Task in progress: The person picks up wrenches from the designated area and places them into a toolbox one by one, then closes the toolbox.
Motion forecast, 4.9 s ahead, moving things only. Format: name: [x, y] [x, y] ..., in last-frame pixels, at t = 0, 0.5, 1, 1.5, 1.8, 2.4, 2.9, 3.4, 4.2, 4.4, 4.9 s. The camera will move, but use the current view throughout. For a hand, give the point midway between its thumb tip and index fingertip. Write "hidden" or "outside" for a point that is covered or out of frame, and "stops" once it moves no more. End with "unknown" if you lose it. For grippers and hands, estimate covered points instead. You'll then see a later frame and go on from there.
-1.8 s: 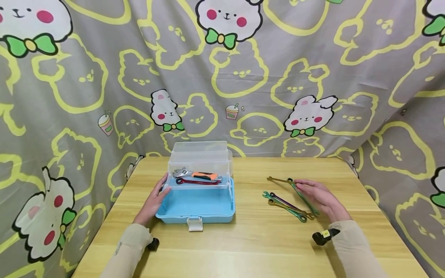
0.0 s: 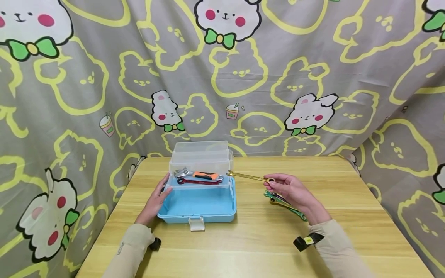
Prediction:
small gold combination wrench: [250, 177] [233, 178] [228, 171] [224, 170] [220, 170] [212, 168] [210, 167] stops
right hand: [267, 182] [250, 181] [241, 173] [236, 171] [233, 170] [225, 170] stops

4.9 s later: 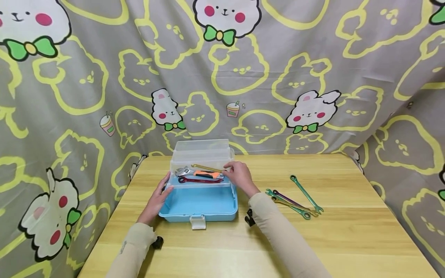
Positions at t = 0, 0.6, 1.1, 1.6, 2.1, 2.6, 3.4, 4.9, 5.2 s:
green combination wrench: [306, 194] [306, 194] [306, 194] [305, 193] [303, 192] [301, 190] [296, 190] [303, 185] [305, 183]
right hand: [223, 170] [240, 175] [297, 185] [311, 200] [311, 199] [311, 200] [306, 198] [319, 195] [322, 188]

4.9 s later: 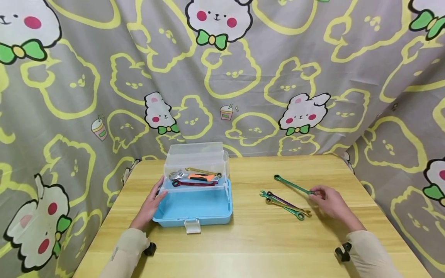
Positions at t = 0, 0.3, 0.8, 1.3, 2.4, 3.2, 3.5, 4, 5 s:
green combination wrench: [296, 186] [298, 184] [298, 183] [296, 184] [271, 178] [251, 179] [242, 181] [237, 183] [224, 181]
right hand: [312, 196] [315, 188] [314, 186] [314, 183] [294, 180] [274, 180] [265, 181] [258, 181] [243, 180]

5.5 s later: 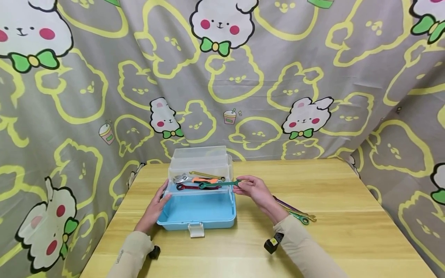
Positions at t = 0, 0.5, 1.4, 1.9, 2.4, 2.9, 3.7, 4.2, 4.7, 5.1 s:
green combination wrench: [222, 184] [215, 183] [208, 184] [205, 184] stops
right hand: [238, 183] [231, 181] [226, 183] [221, 184] [219, 186] [219, 186] [220, 186] [221, 187] [257, 185] [296, 193]

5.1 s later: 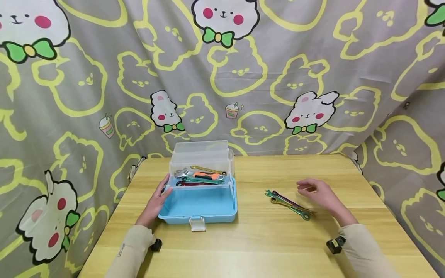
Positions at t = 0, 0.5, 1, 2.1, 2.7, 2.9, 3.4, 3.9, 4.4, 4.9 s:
large gold combination wrench: [293, 207] [293, 207] [293, 206] [294, 201] [285, 196] [284, 195] [283, 190] [271, 187] [251, 184] [239, 179]
right hand: [298, 189] [310, 213] [313, 217] [316, 199] [311, 194] [311, 193] [311, 190] [299, 185] [276, 181] [260, 177]

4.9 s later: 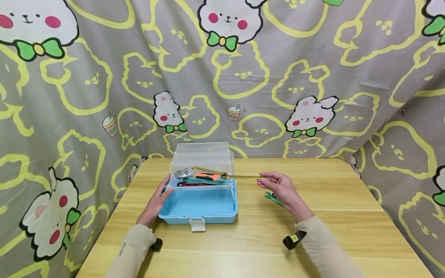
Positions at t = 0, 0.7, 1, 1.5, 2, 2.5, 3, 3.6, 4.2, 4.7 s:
large gold combination wrench: [244, 177] [228, 174] [222, 173] [214, 172] [212, 172] stops
right hand: [261, 179] [242, 175] [235, 174] [226, 175] [224, 176] stops

